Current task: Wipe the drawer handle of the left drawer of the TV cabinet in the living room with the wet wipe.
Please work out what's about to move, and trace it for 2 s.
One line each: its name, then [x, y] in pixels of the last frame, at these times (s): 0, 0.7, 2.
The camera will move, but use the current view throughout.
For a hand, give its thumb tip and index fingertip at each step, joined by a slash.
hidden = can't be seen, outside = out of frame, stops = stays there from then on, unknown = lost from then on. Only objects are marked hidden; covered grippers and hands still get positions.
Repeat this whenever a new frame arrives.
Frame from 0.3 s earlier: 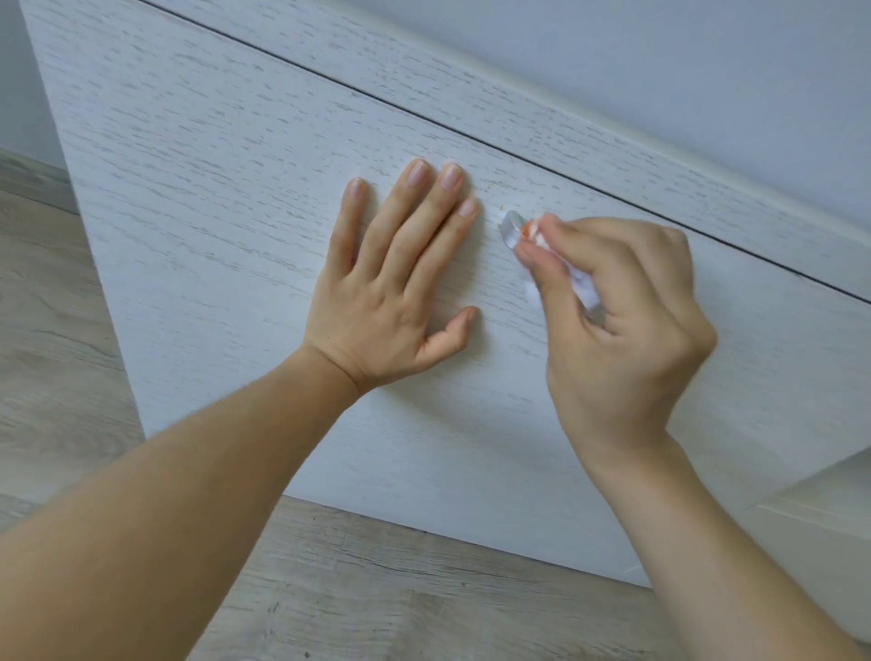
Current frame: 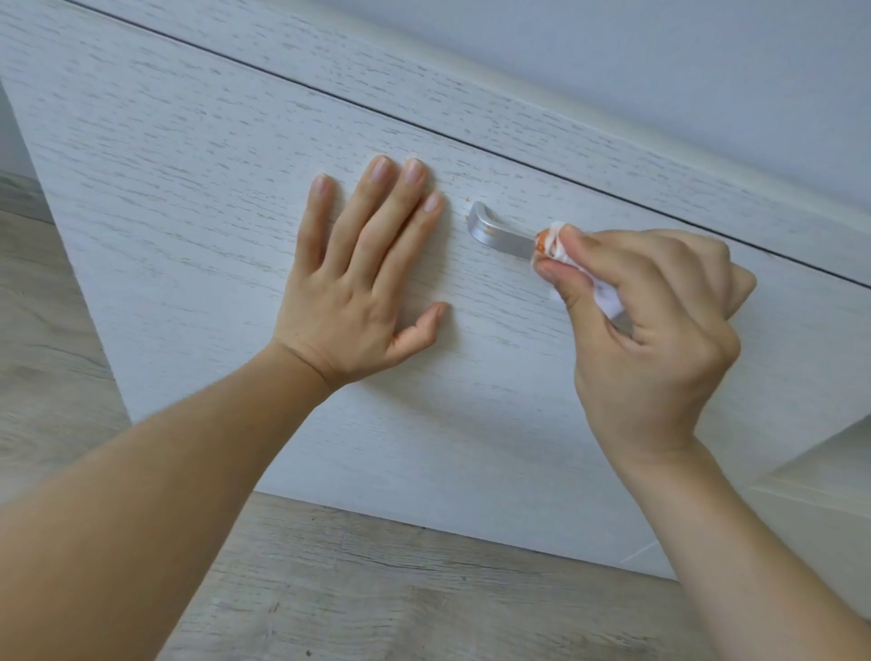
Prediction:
white wet wipe with orange stain: [577, 268] [637, 285] [583, 211]
left hand: [443, 280]/[422, 174] [440, 284]/[416, 174] [412, 314]/[421, 208]
right hand: [560, 245]/[568, 241] [656, 259]/[671, 229] [561, 182]/[562, 184]

